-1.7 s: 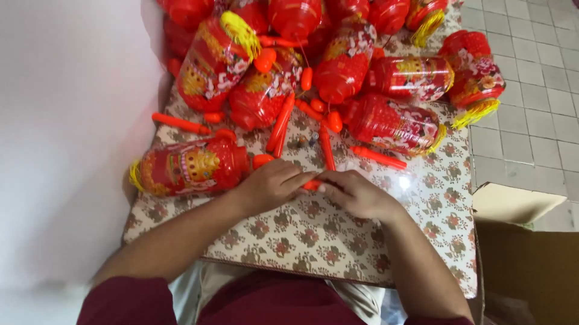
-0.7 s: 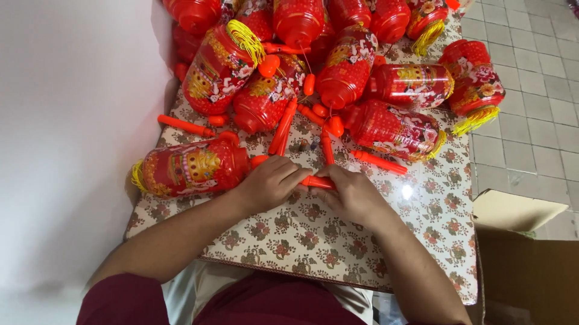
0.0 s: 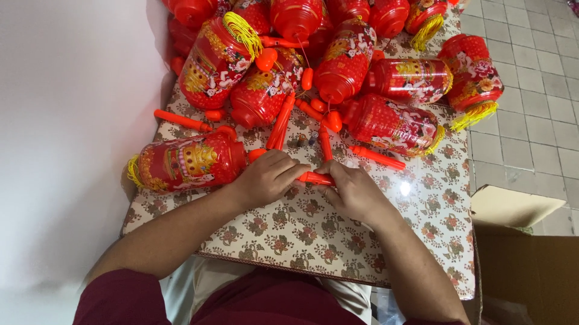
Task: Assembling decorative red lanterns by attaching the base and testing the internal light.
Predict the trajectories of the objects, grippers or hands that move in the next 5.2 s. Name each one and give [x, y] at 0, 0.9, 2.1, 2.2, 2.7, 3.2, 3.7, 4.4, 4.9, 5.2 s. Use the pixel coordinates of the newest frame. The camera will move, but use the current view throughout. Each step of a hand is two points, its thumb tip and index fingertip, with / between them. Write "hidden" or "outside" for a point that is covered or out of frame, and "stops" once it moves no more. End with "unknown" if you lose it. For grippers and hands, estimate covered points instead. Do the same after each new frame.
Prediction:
orange-red handle tube: [326, 181] [324, 183] [332, 178] [333, 175] [363, 154] [332, 158] [323, 178] [315, 178] [314, 178] [325, 169]
blue battery: [312, 141] [312, 141] [312, 141] [312, 141] [312, 141] [301, 150] [290, 160] [289, 164] [299, 169] hidden
left hand: [306, 182]/[309, 167] [305, 185]/[310, 169] [305, 178]/[308, 162] [305, 178]/[307, 162] [300, 171]/[307, 157] [299, 165]/[306, 152] [294, 164]/[296, 148] [290, 166]/[300, 156] [296, 168]/[305, 151] [290, 157]/[315, 138]
right hand: [316, 188]/[319, 173] [316, 182]/[314, 179] [320, 179]/[319, 173] [322, 181]/[321, 168] [344, 154]/[352, 141] [320, 151]/[314, 137] [306, 178]/[307, 167] [303, 184]/[301, 170] [301, 185]/[301, 171] [316, 174]/[316, 162]

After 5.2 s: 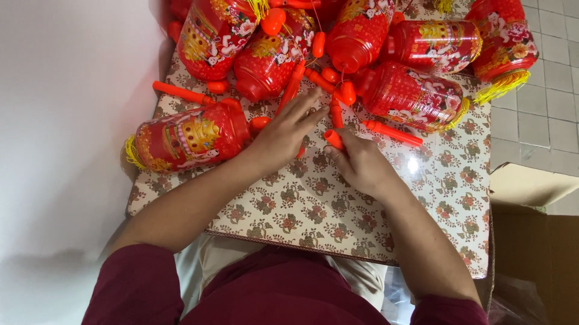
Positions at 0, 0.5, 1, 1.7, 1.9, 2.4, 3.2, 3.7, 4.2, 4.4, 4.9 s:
orange-red handle tube: [338, 144] [333, 148] [331, 150] [326, 149] [328, 147] [340, 145] [330, 152] stops
black and gold battery: [311, 118] [310, 124] [305, 128] [304, 128] [315, 135] [325, 135] hidden hidden hidden hidden hidden
left hand: [300, 132]/[328, 111] [305, 133]/[297, 130] [305, 132]/[305, 119] [307, 134]/[307, 117] [300, 133]/[305, 101] [283, 154]/[304, 140] [311, 152]/[313, 140] [309, 151]/[309, 139] [313, 157]/[312, 144] [310, 155]/[308, 145] [312, 156]/[306, 141]
right hand: [328, 151]/[328, 137] [322, 154]/[323, 142] [318, 157]/[319, 144] [333, 144]/[314, 140] [329, 146]/[315, 140] [333, 151]/[329, 141] [320, 157]/[319, 139] [321, 156]/[321, 143] [326, 158]/[330, 148] [323, 159]/[329, 147] [329, 157]/[331, 151]

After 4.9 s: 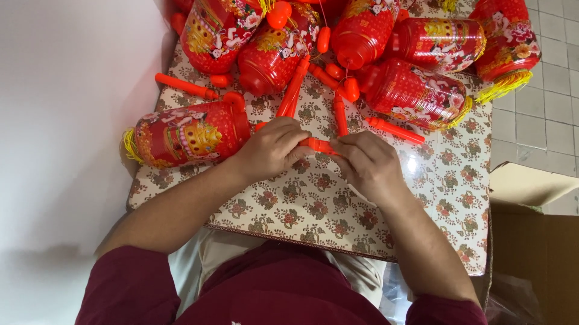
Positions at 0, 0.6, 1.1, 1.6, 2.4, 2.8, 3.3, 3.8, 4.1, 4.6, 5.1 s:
red lantern with yellow tassel: [190, 135] [190, 135] [190, 135] [190, 135] [190, 135] [190, 135] [190, 135] [228, 145] [263, 145] [312, 116] [312, 124]
orange-red handle tube: [333, 149] [334, 148] [335, 152] [336, 148] [339, 150] [338, 148] [337, 152] [367, 135] [369, 137] [363, 135] [367, 132]
small orange-red handle cap: [308, 143] [310, 145] [313, 148] [311, 144] [313, 145] [312, 144] [313, 149] [344, 127] [365, 112] [370, 108] [370, 110]
left hand: [315, 153]/[310, 137] [313, 153]/[312, 139] [316, 155]/[314, 145] [315, 152]/[313, 137] [318, 154]/[316, 139] [318, 153]/[317, 137] [316, 156]/[318, 141] [247, 194]/[252, 113] [271, 184]/[274, 104] [295, 155]/[303, 96] [295, 165]/[304, 110]
right hand: [332, 153]/[335, 147] [330, 156]/[335, 144] [336, 147]/[333, 147] [328, 154]/[337, 144] [323, 156]/[329, 139] [327, 155]/[334, 143] [326, 158]/[326, 151] [365, 133]/[350, 131] [370, 137]/[358, 128] [368, 142]/[352, 126] [375, 138]/[357, 131]

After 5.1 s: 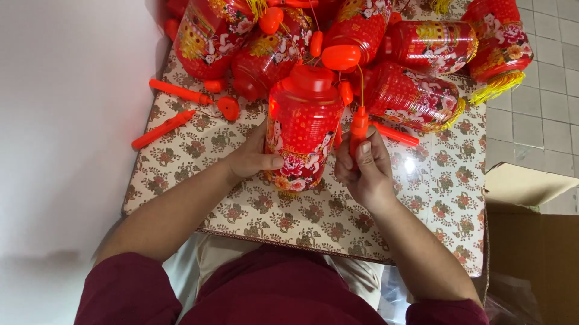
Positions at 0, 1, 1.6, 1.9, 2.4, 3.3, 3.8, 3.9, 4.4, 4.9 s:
left hand: [287, 170]/[296, 115] [306, 163]/[279, 93] stops
right hand: [366, 142]/[348, 135] [359, 136]/[349, 133] [357, 136]/[347, 133] [358, 137]/[348, 132] [357, 137]/[347, 133] [357, 137]/[347, 134] [357, 138]/[347, 134] [357, 138]/[348, 134] [359, 136]/[350, 135] [354, 139]/[349, 135]

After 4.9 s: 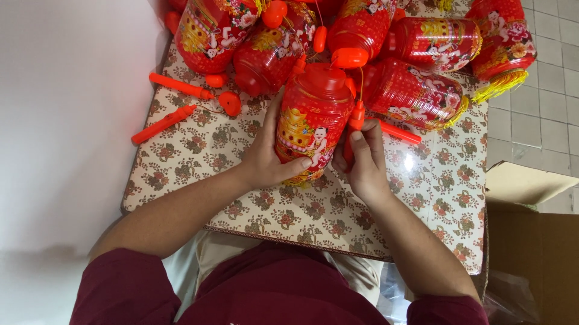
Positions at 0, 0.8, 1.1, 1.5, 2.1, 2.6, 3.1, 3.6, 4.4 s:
red lantern with yellow tassel: [312, 124] [222, 148] [220, 141] [210, 134] stops
orange-red handle tube: [354, 135] [366, 152] [364, 153] [347, 167] [335, 168] [337, 166] [336, 162] stops
small orange-red handle cap: [359, 108] [344, 146] [343, 146] [331, 153] [315, 163] [317, 163] [317, 157] stops
left hand: [308, 161]/[282, 86] [215, 174]/[243, 120] [241, 184]/[259, 103] [330, 185]/[341, 162] [326, 175]/[319, 157] [323, 172]/[324, 157] [321, 168]/[324, 150] [323, 167]/[326, 150] [324, 167]/[330, 149]
right hand: [358, 135]/[353, 131] [363, 153]/[357, 159] [359, 154]/[355, 159] [334, 173]/[333, 181] [327, 173]/[323, 173] [331, 167]/[319, 163] [324, 162]/[320, 154] [329, 162]/[327, 156] [326, 165]/[327, 159]

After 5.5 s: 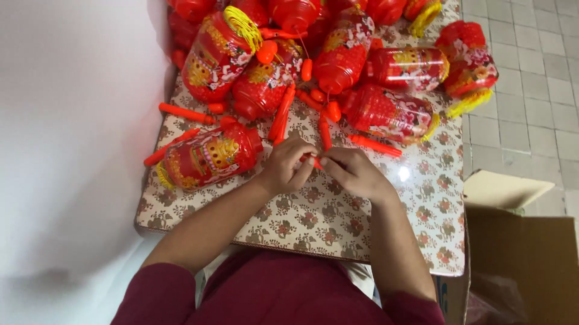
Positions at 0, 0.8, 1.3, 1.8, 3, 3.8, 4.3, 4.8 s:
orange-red handle tube: [327, 165] [331, 158] [330, 156] [328, 149] [319, 160] [318, 159] [316, 153] [317, 152]
small orange-red handle cap: [309, 158] [310, 153] [314, 149] [311, 143] hidden hidden [295, 147] [297, 146]
left hand: [313, 158]/[318, 155] [308, 149]/[314, 148] [310, 145]/[317, 145] [307, 139]/[315, 139] [305, 149]/[296, 159] [302, 142]/[300, 153] [304, 143]/[303, 146] [297, 142]/[302, 142]
right hand: [321, 161]/[316, 168] [315, 166]/[313, 153] [317, 156]/[315, 150] [316, 153]/[316, 146] [305, 164]/[308, 154] [307, 160]/[307, 152] [306, 157]/[311, 146] [306, 152]/[308, 142]

